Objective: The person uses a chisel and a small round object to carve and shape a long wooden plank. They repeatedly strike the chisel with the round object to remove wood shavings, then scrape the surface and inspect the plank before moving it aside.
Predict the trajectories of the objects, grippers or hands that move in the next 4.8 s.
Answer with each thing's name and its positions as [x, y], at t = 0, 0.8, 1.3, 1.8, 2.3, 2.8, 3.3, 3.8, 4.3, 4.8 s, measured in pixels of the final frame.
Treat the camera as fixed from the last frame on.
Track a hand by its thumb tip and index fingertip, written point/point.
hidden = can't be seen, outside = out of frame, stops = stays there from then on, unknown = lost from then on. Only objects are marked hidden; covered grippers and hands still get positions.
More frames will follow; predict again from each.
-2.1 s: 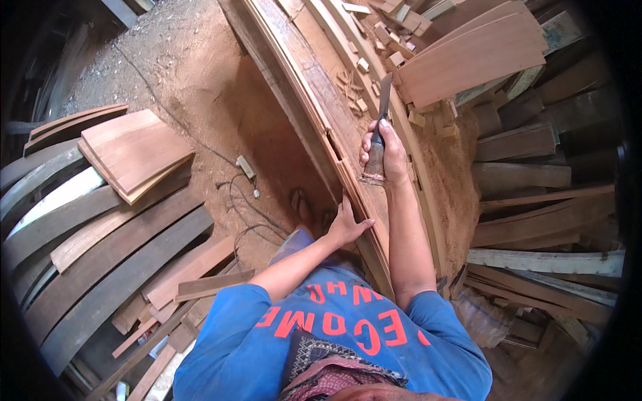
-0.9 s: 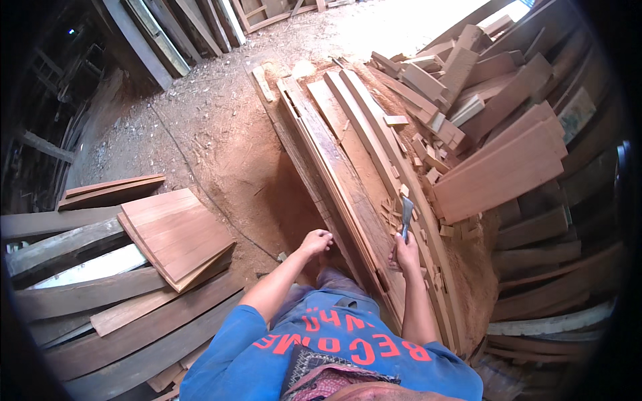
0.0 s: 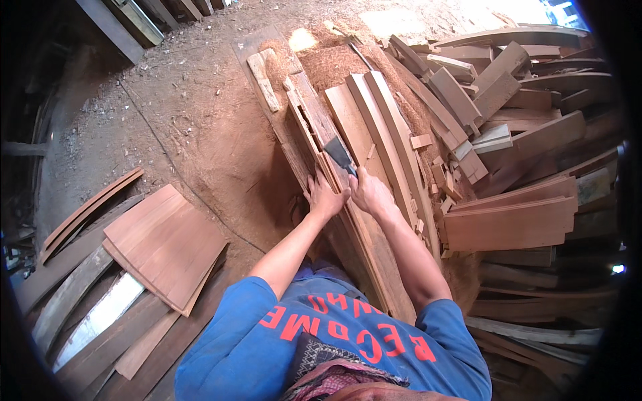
wide chisel with wooden handle: [349, 168] [346, 168] [347, 168] [339, 161] [335, 153] [337, 158] [334, 149] [339, 155] [341, 164] [337, 154]
long grooved wooden plank with mortises: [353, 221] [347, 225] [354, 227] [348, 227] [354, 223] [356, 231] stops
left hand: [349, 190]/[316, 165] [346, 179]/[312, 160] [350, 183]/[316, 164] [345, 192]/[315, 165] [352, 196]/[319, 167] [347, 201]/[319, 170] [347, 196]/[319, 166] [342, 199]/[316, 168] [342, 202]/[316, 171] [349, 199]/[319, 168]
right hand: [353, 176]/[362, 176] [348, 176]/[356, 173] [349, 177]/[358, 175] [341, 171]/[350, 165] [335, 159]/[345, 157] [338, 165]/[347, 162] [334, 155]/[343, 151] [340, 167]/[348, 163] [341, 172]/[351, 171] [336, 162]/[346, 158]

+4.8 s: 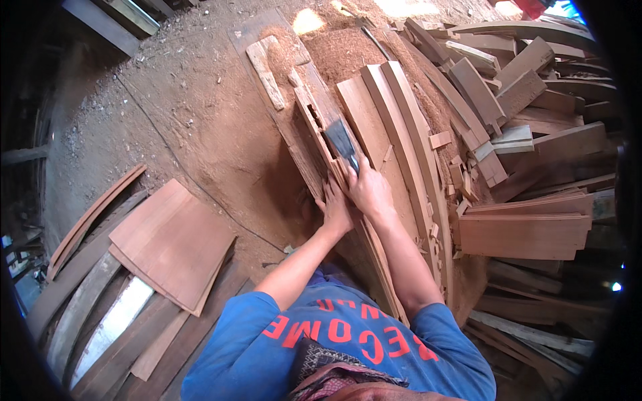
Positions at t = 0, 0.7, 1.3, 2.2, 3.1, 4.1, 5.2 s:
wide chisel with wooden handle: [351, 158] [351, 157] [348, 156] [334, 124] [339, 128] [322, 179] [408, 187]
long grooved wooden plank with mortises: [365, 229] [368, 228] [367, 225] [364, 227] [366, 230] [360, 225] [356, 202]
left hand: [363, 204]/[331, 171] [369, 204]/[339, 172] [366, 202]/[332, 170] [366, 209]/[331, 177] [368, 208]/[333, 176] [367, 236]/[346, 210] [332, 161]/[333, 159]
right hand: [351, 169]/[361, 162] [350, 164]/[361, 162] [346, 160]/[357, 152] [336, 133]/[342, 132] [340, 138]/[346, 140] [320, 188]/[323, 197] [396, 186]/[396, 192]

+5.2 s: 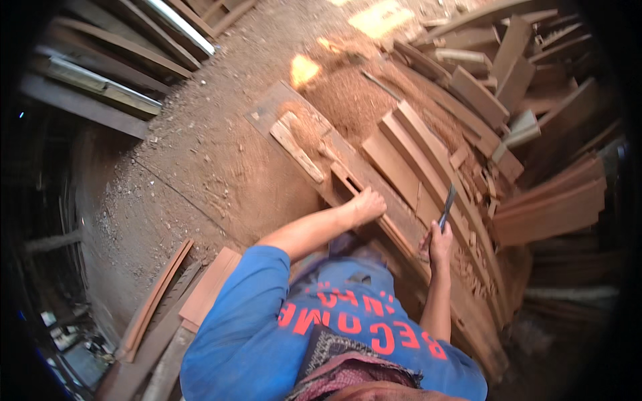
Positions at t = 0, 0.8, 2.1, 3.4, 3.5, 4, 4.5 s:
wide chisel with wooden handle: [442, 220] [432, 241] [285, 173] [305, 158] [306, 157] [304, 155] [301, 150]
long grooved wooden plank with mortises: [403, 241] [387, 234] [383, 234] [369, 217] stops
left hand: [375, 211]/[375, 208] [346, 200]/[352, 195] [298, 156]/[328, 163] [306, 156]/[335, 168] stops
right hand: [433, 221]/[434, 225] [425, 236]/[422, 239] [273, 157]/[279, 176] [299, 143]/[296, 159] [301, 142]/[299, 159] [298, 139]/[295, 156] [301, 140]/[300, 159]

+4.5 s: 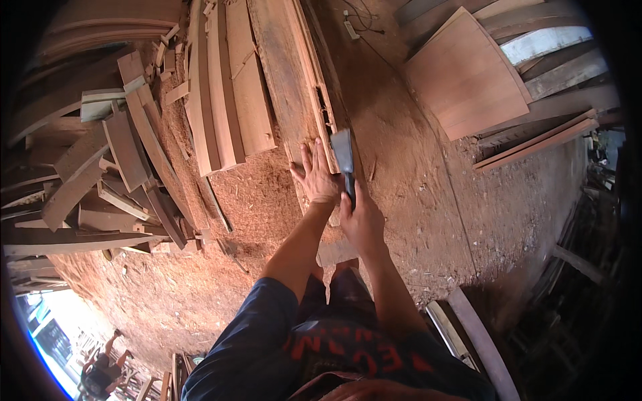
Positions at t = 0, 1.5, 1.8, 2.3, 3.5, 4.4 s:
wide chisel with wooden handle: [348, 176] [337, 128] [340, 121] [445, 131] [349, 60] [311, 73]
long grooved wooden plank with mortises: [310, 60] [306, 49] [306, 47] [298, 26] [298, 26] [304, 49]
left hand: [340, 165]/[315, 138] [340, 169]/[318, 146] [343, 171]/[318, 143] [343, 165]/[315, 141] [340, 163]/[311, 158] [316, 64]/[327, 97]
right hand: [342, 188]/[355, 168] [336, 144]/[346, 133] [341, 135]/[347, 128] [443, 132]/[434, 129] [370, 48]/[350, 48] [308, 53]/[300, 70]

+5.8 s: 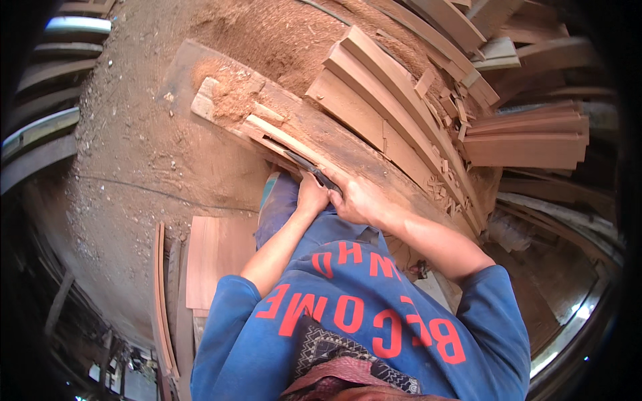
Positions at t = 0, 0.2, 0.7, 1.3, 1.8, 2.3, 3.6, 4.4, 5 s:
wide chisel with wooden handle: [319, 175] [322, 174] [318, 183] [360, 220] [401, 233] [407, 254] [442, 260] [393, 305] [298, 272]
long grooved wooden plank with mortises: [339, 178] [328, 170] [414, 228] [355, 177] stops
hatchet with wooden handle: hidden hidden hidden [497, 255] [497, 255] [489, 242] [509, 245] [431, 318] [442, 255]
left hand: [333, 180]/[317, 168] [326, 180]/[310, 169] [337, 212]/[361, 190] [358, 231]/[362, 211] [396, 245]/[400, 234] [408, 260]/[404, 250] [443, 267]/[444, 254] [406, 303]/[402, 297] [324, 253]/[306, 245]
right hand: [333, 194]/[326, 170] [339, 192]/[335, 169] [353, 230]/[350, 211] [419, 246]/[418, 233] [462, 256]/[462, 252] [481, 232]/[483, 232] [509, 235]/[513, 227] [409, 292]/[404, 270] [414, 242]/[412, 233]

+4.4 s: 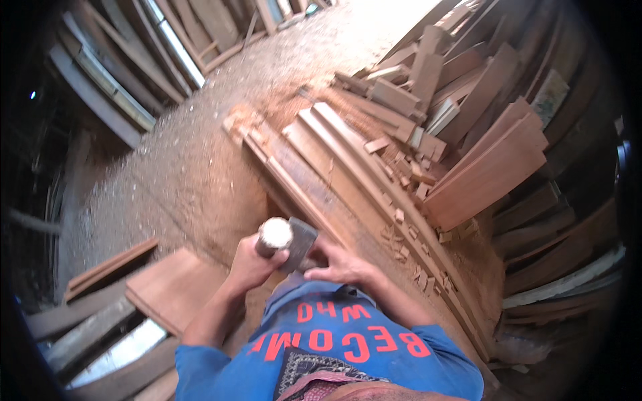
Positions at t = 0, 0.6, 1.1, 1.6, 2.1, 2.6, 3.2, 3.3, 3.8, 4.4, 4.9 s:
wide chisel with wooden handle: [271, 241] [217, 140] [251, 113] [249, 117] [250, 122] [245, 117] [245, 124] [244, 128] [215, 124] [215, 148] [215, 155]
long grooved wooden plank with mortises: [326, 229] [326, 229] [326, 229] [326, 229] [326, 229] [326, 229] [326, 229] [326, 229] [299, 214] [307, 208] [308, 215]
hatchet with wooden handle: [304, 251] [325, 180] [303, 150] [298, 136] [288, 125] [246, 47] [253, 84] [260, 89] [280, 176] [288, 170] [289, 178]
left hand: [289, 253]/[285, 241] [235, 134]/[230, 127] [264, 110]/[261, 110] [262, 115]/[258, 115] [263, 120]/[258, 120] [258, 117]/[255, 116] [257, 128]/[254, 125] [256, 128]/[253, 126] [227, 120]/[224, 119] [227, 145]/[222, 144] [227, 153]/[221, 151]
right hand: [308, 275]/[305, 238] [322, 214]/[325, 213] [304, 181]/[310, 187] [299, 167]/[305, 172] [291, 158]/[299, 161] [259, 83]/[267, 69] [271, 119]/[272, 109] [275, 123]/[280, 112] [285, 205]/[295, 191] [296, 201]/[303, 189] [300, 208]/[306, 194]

